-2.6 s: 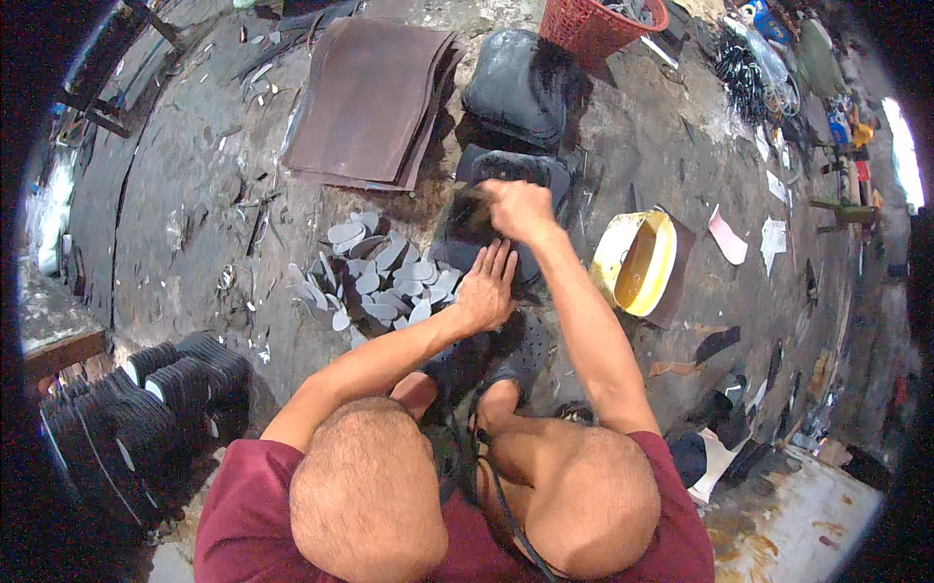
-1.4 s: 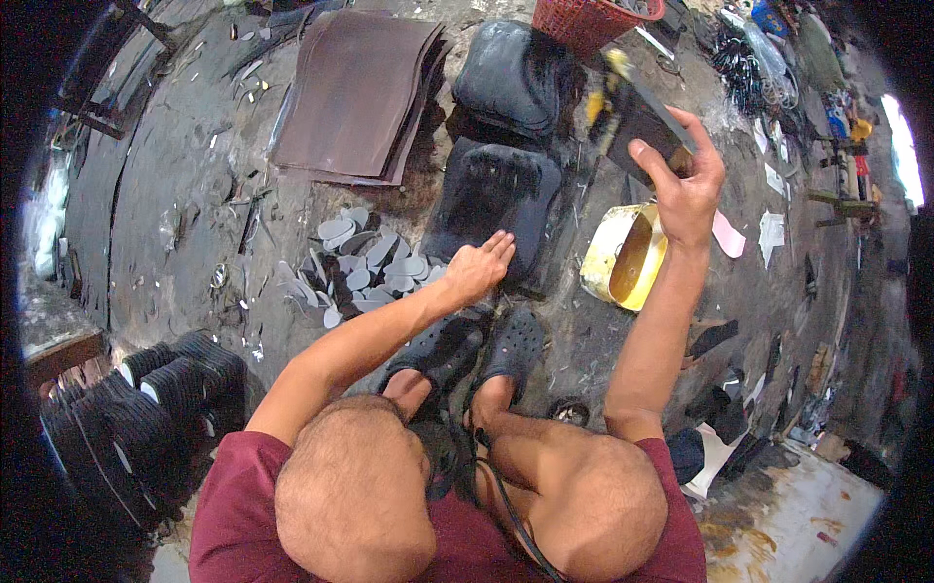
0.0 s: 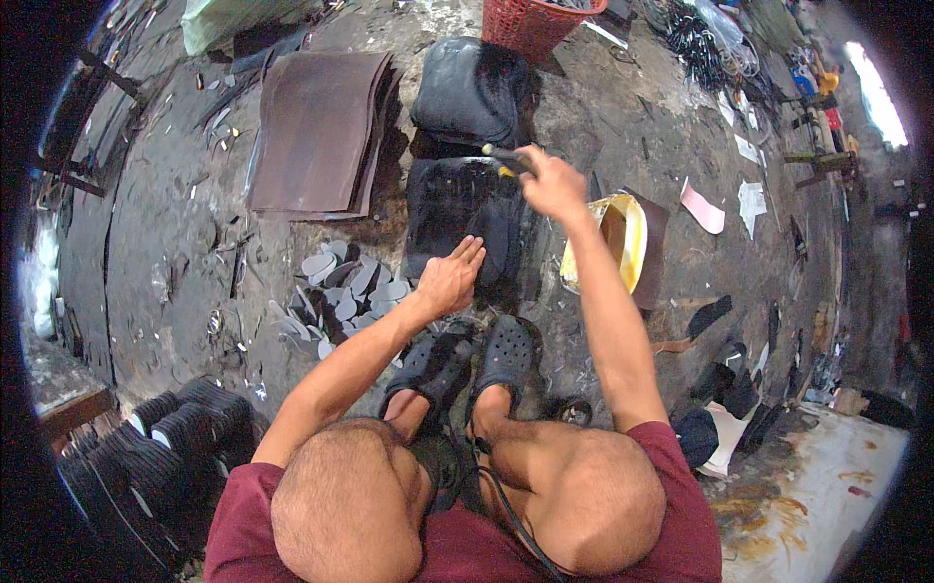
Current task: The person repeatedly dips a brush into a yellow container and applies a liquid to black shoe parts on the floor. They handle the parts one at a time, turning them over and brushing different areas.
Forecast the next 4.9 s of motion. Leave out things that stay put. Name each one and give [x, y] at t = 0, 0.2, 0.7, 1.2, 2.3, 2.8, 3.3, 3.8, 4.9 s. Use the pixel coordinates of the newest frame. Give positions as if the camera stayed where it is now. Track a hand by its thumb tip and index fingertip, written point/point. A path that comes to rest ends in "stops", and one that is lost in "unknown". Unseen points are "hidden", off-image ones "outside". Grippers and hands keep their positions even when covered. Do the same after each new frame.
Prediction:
flat dark glue spreader: [509, 159] [470, 220] [495, 221] [484, 257] [444, 246] [424, 266] [430, 276] [544, 228] [590, 232]
left hand: [466, 286]/[482, 250] [460, 291]/[474, 254] [453, 289]/[472, 260] [432, 280]/[449, 255] [439, 319]/[453, 286] [378, 300]/[382, 271] [374, 293]/[371, 260] [388, 284]/[390, 252] [428, 214]/[406, 195]
right hand: [529, 178]/[529, 160] [492, 223]/[485, 209] [510, 237]/[506, 216] [509, 269]/[493, 253] [471, 253]/[456, 243] [453, 285]/[436, 269] [458, 288]/[447, 267] [543, 243]/[554, 225] [581, 245]/[595, 225]

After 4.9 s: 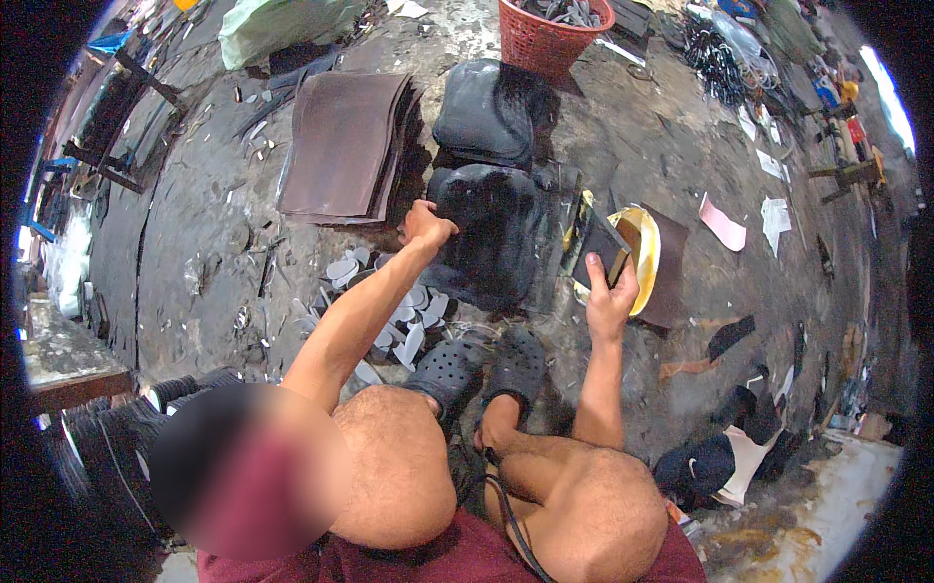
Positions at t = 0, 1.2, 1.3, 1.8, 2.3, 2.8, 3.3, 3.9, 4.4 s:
flat dark glue spreader: [600, 243] [665, 256] [656, 250] [668, 266] [647, 263] [660, 311] [711, 202] [518, 196] [428, 250]
black rubber sheet: [486, 233] [492, 120] [481, 115] [488, 111] stops
left hand: [451, 228]/[431, 209] [454, 102]/[444, 87] [448, 100]/[442, 82] [470, 310]/[491, 263] [461, 297]/[487, 263] [449, 289]/[475, 264] [455, 303]/[472, 279] [465, 305]/[476, 279] [477, 311]/[487, 288]
right hand: [591, 256]/[605, 237] [663, 269]/[670, 267] [659, 268]/[665, 266] [669, 276]/[674, 275] [650, 264]/[665, 251] [680, 302]/[696, 280] [717, 219]/[727, 191] [513, 208]/[526, 190] [453, 251]/[431, 247]

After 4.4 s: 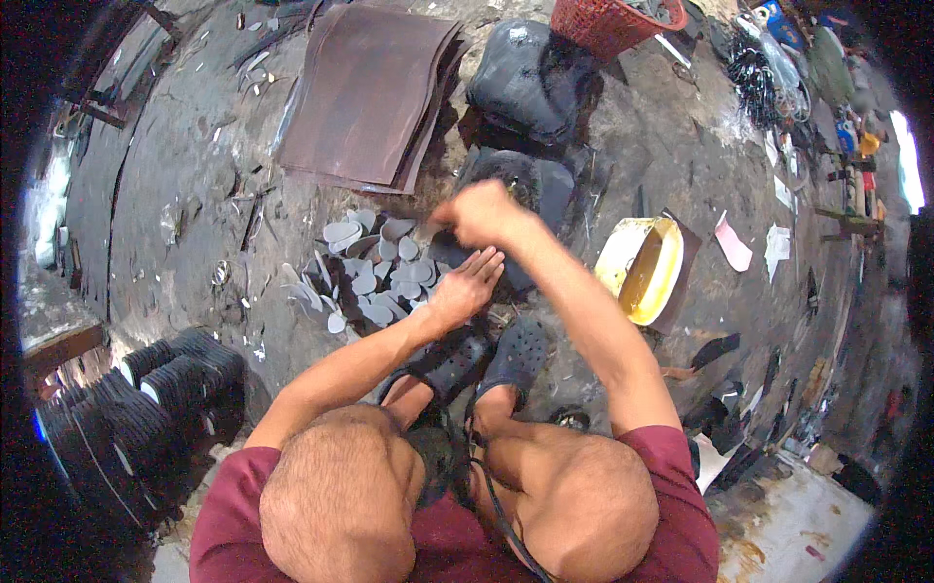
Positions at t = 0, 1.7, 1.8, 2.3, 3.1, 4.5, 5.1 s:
flat dark glue spreader: [442, 219] [523, 203] [520, 176] [547, 196] [536, 164] [502, 195] [504, 281]
left hand: [484, 289]/[497, 266] [502, 301]/[520, 279] [496, 303]/[514, 280] [496, 294]/[517, 273] [497, 271]/[520, 244] [438, 243]/[441, 222] [488, 235]/[470, 216]
right hand: [471, 224]/[446, 215] [562, 199]/[545, 177] [538, 189]/[517, 174] [571, 200]/[546, 191] [551, 186]/[539, 167] [534, 209]/[511, 190] [522, 296]/[500, 281]

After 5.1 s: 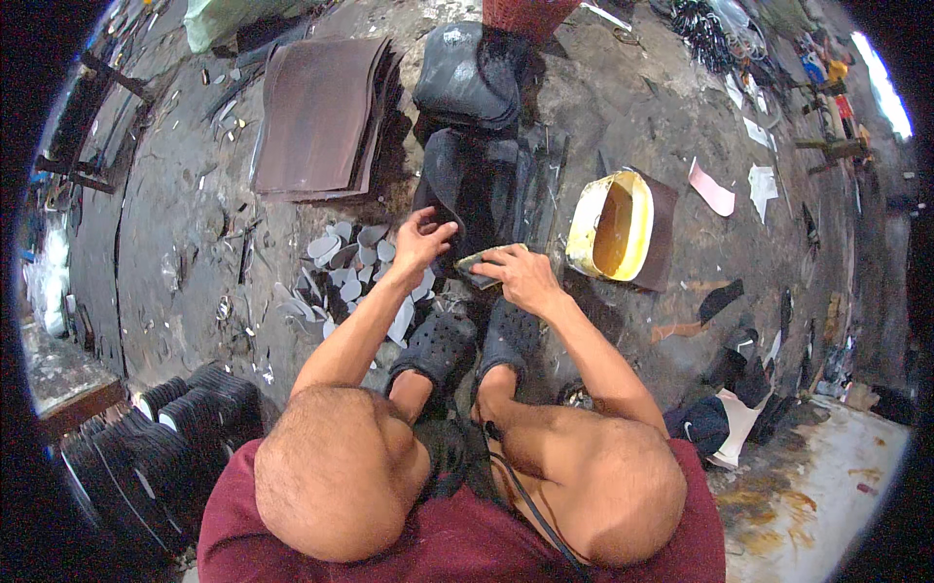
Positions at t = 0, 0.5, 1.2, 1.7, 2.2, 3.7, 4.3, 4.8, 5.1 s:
flat dark glue spreader: [480, 267] [501, 260] [550, 265] [574, 245] [572, 247] [528, 137] [473, 183] [494, 168] [480, 179]
black rubber sheet: [470, 192] [488, 170] [503, 77] [539, 20] [474, 64] [469, 73] stops
left hand: [456, 226]/[439, 214] [460, 173]/[462, 170] [472, 48]/[472, 53] [497, 13]/[498, 12] [454, 78]/[456, 78] [450, 281]/[469, 248] [449, 276]/[474, 248] [467, 288]/[481, 244] [474, 293]/[481, 245]
right hand: [501, 279]/[476, 268] [525, 283]/[502, 258] [555, 283]/[553, 251] [565, 258]/[567, 227] [564, 262]/[566, 232] [534, 148]/[541, 127] [499, 191]/[481, 170] [520, 180]/[505, 162] [510, 179]/[491, 164]

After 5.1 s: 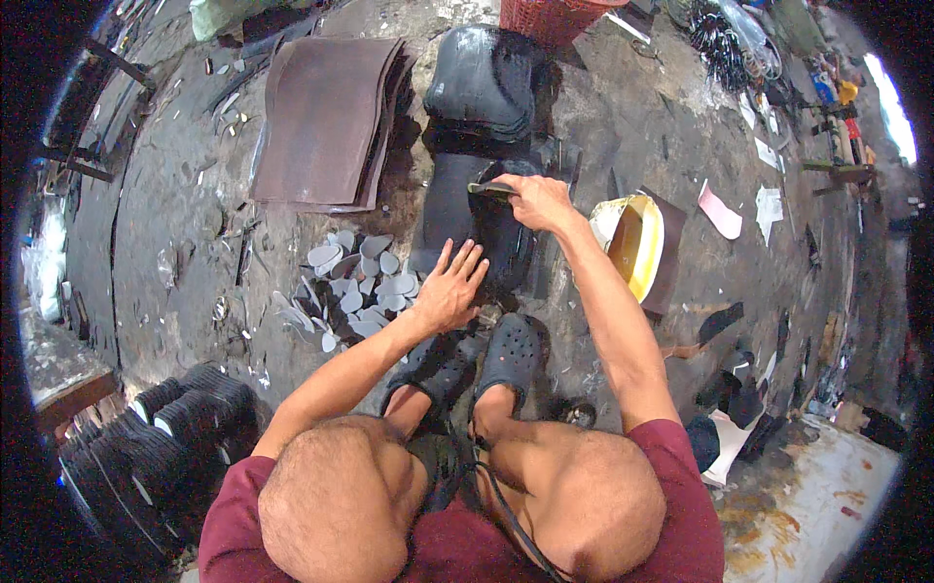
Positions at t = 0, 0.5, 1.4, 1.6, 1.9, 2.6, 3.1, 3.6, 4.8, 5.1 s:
flat dark glue spreader: [490, 189] [486, 210] [520, 172] [533, 183] [496, 220] [598, 210] [590, 199] [576, 163] [672, 247] [657, 312]
black rubber sheet: [477, 220] [477, 220] [477, 220] [477, 220] [477, 220] [484, 181] [487, 76] stops
left hand: [478, 307]/[488, 258] [481, 306]/[484, 270] [453, 275]/[459, 254] [467, 289]/[480, 268] [467, 284]/[480, 263] [491, 139]/[489, 127] [487, 93]/[497, 80] [436, 279]/[455, 241] [449, 281]/[471, 258] [452, 284]/[472, 261]
right hand: [522, 192]/[503, 175] [510, 220]/[494, 203] [533, 191]/[532, 167] [541, 194]/[539, 169] [520, 231]/[506, 213] [591, 217]/[604, 200] [583, 210]/[590, 197] [573, 181]/[584, 158] [670, 256]/[693, 242] [676, 325]/[684, 302]

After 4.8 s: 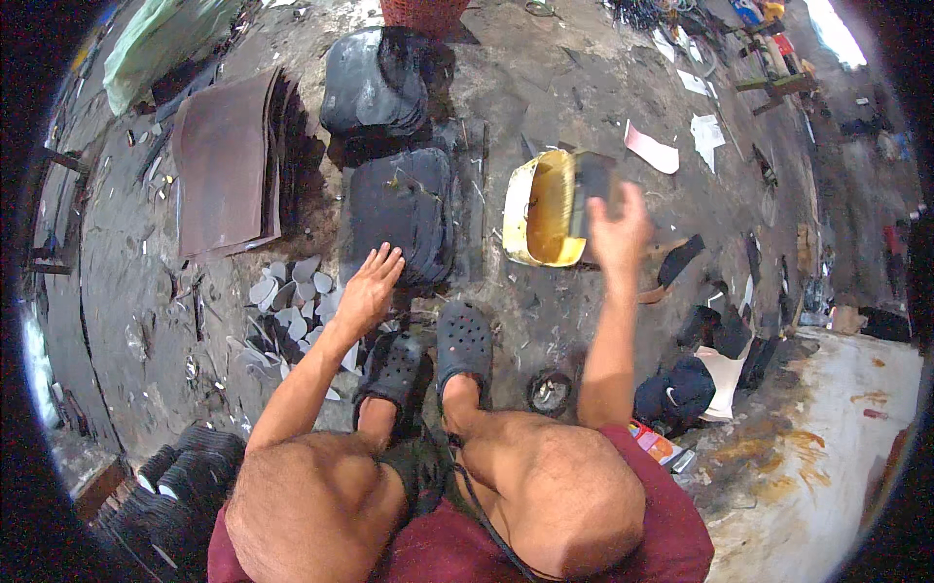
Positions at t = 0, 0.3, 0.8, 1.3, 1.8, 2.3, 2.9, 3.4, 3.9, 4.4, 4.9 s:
flat dark glue spreader: [593, 192] [597, 262] [386, 171] [380, 207] [375, 193] [382, 196] [388, 281] [363, 228] [389, 284] [498, 168] [469, 186]
left hand: [382, 287]/[397, 259] [387, 289]/[399, 262] [396, 293]/[406, 267] [399, 296]/[405, 273] [396, 297]/[403, 274] [399, 302]/[410, 275] [322, 280]/[321, 261] [317, 285]/[315, 267] [308, 287]/[303, 270] [388, 280]/[397, 244] [380, 249]/[380, 244]
right hand: [592, 202]/[614, 181] [621, 270]/[623, 245] [418, 184]/[405, 163] [409, 196]/[389, 192] [405, 190]/[381, 184] [407, 197]/[385, 188] [413, 283]/[387, 276] [391, 230]/[377, 223] [412, 287]/[389, 282] [498, 176]/[506, 163] [474, 188]/[481, 169]

